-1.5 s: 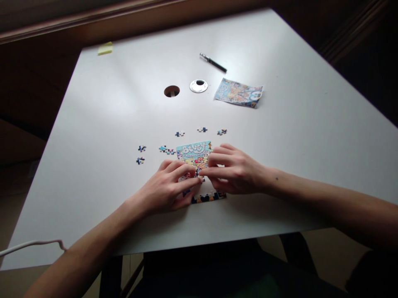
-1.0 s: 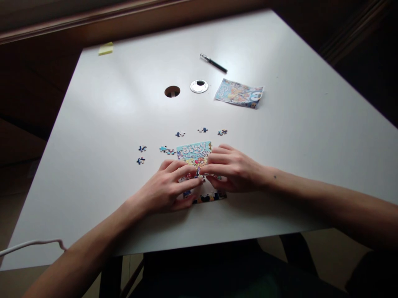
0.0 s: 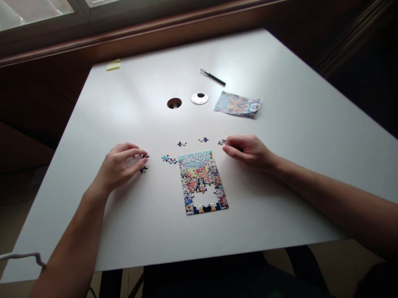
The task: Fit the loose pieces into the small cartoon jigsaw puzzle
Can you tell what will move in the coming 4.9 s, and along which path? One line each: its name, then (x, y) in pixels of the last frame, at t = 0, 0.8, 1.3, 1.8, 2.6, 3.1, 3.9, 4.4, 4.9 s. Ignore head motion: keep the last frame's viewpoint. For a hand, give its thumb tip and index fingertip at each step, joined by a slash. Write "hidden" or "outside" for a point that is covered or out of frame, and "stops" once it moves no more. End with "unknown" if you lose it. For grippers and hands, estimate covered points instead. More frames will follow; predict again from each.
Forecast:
dark blue and white jigsaw piece: (146, 156) (144, 153) (155, 148) stops
navy patterned jigsaw piece: (144, 170) (144, 170) (143, 169) (148, 165) stops
turquoise jigsaw piece: (165, 157) (165, 157) (165, 157) (165, 157) (158, 161) (158, 161) (159, 163) stops
left hand: (145, 159)/(147, 155) (144, 152)/(143, 149) (143, 166)/(145, 164) (147, 166)/(154, 166) (158, 164)/(161, 160) (155, 162)/(158, 159) (157, 168)/(171, 162) (157, 169)/(168, 163) (156, 169)/(165, 164)
right hand: (224, 149)/(235, 156) (222, 151)/(234, 157) (222, 152)/(232, 157) (222, 152)/(231, 158) (222, 151)/(232, 158) (222, 151)/(232, 157) (233, 134)/(233, 136) (228, 143)/(228, 141) (221, 146)/(218, 137)

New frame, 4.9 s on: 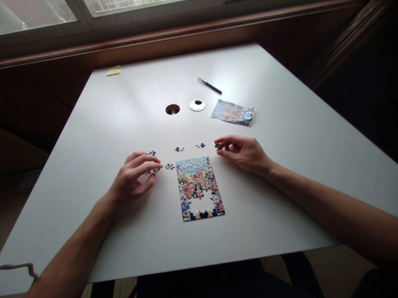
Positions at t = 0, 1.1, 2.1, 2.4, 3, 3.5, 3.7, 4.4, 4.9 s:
orange and blue jigsaw piece: (218, 146) (210, 174) (207, 181) (207, 180) (212, 191) (210, 195) stops
left hand: (153, 174)/(163, 169) (207, 180)/(205, 177) (202, 182)/(203, 183) (198, 180)/(201, 180) (192, 185)/(196, 186) (196, 194)/(200, 195) (196, 194)/(199, 194) (196, 196)/(207, 196) (198, 197)/(206, 196)
right hand: (218, 152)/(214, 143) (217, 178)/(214, 170) (219, 182)/(215, 182) (219, 181)/(215, 182) (218, 191)/(219, 193) (218, 192)/(217, 194) stops

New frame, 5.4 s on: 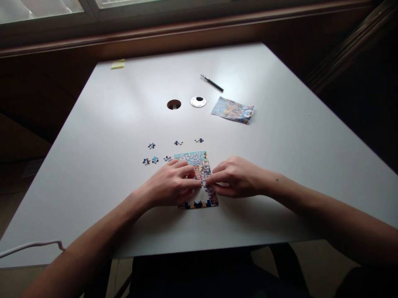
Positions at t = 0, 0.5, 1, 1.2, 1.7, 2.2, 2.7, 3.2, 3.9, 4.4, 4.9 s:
left hand: (194, 188)/(200, 188) (152, 150)/(151, 149) (135, 159)/(134, 157) (133, 158)/(131, 157) (134, 158)/(131, 157) (134, 158)/(133, 156) (134, 158)/(131, 156) (137, 156)/(137, 156) (145, 163)/(148, 162) (142, 163)/(145, 157) (147, 166)/(148, 164)
right hand: (214, 186)/(211, 189) (220, 151)/(219, 157) (217, 148)/(230, 154) (218, 145)/(229, 153) (221, 141)/(229, 149) (223, 141)/(230, 148) (221, 142)/(231, 150) (220, 142)/(231, 151) stops

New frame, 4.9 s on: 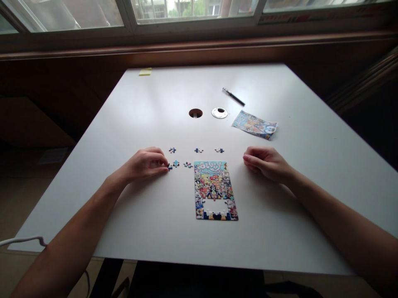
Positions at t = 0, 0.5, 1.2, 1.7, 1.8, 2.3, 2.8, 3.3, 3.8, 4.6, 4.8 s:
navy patterned jigsaw piece: (169, 167) (172, 168) (208, 191) (206, 204) (206, 204) (206, 202) (206, 201) (206, 199) (206, 201) stops
left hand: (167, 169)/(168, 167) (171, 171)/(172, 169) (205, 193)/(205, 190) (198, 201)/(202, 202) (197, 202)/(203, 203) (199, 205)/(202, 205) (200, 207)/(205, 206) (199, 207)/(208, 205) (200, 209)/(207, 206) (200, 209)/(205, 207) (196, 201)/(200, 198)
right hand: (243, 157)/(252, 167) (244, 158)/(250, 166) (216, 196)/(213, 191) (215, 204)/(214, 202) (214, 204)/(213, 202) (213, 202)/(212, 201) (213, 202)/(212, 201) (216, 202)/(213, 203) (217, 203)/(212, 203) (233, 173)/(225, 175) (250, 145)/(245, 145)

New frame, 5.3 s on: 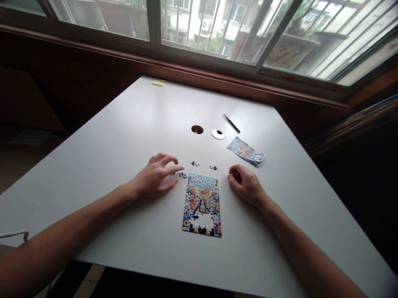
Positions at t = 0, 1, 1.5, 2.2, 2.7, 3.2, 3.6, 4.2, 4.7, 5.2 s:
blue multicolored jigsaw piece: (182, 175) (208, 181) (222, 184) (228, 172) (227, 171) (226, 174) (212, 206) (203, 218) stops
left hand: (176, 179)/(184, 170) (194, 224)/(195, 229) (193, 211)/(203, 205) (171, 169)/(179, 169) (170, 167)/(175, 171) (171, 166)/(175, 170) (183, 188)/(190, 188) (193, 214)/(198, 217) stops
right hand: (231, 176)/(230, 175) (208, 227)/(204, 225) (228, 191)/(228, 191) (232, 175)/(234, 177) (232, 175)/(233, 177) (232, 178)/(232, 179) (217, 206)/(217, 208) (210, 215)/(213, 219) stops

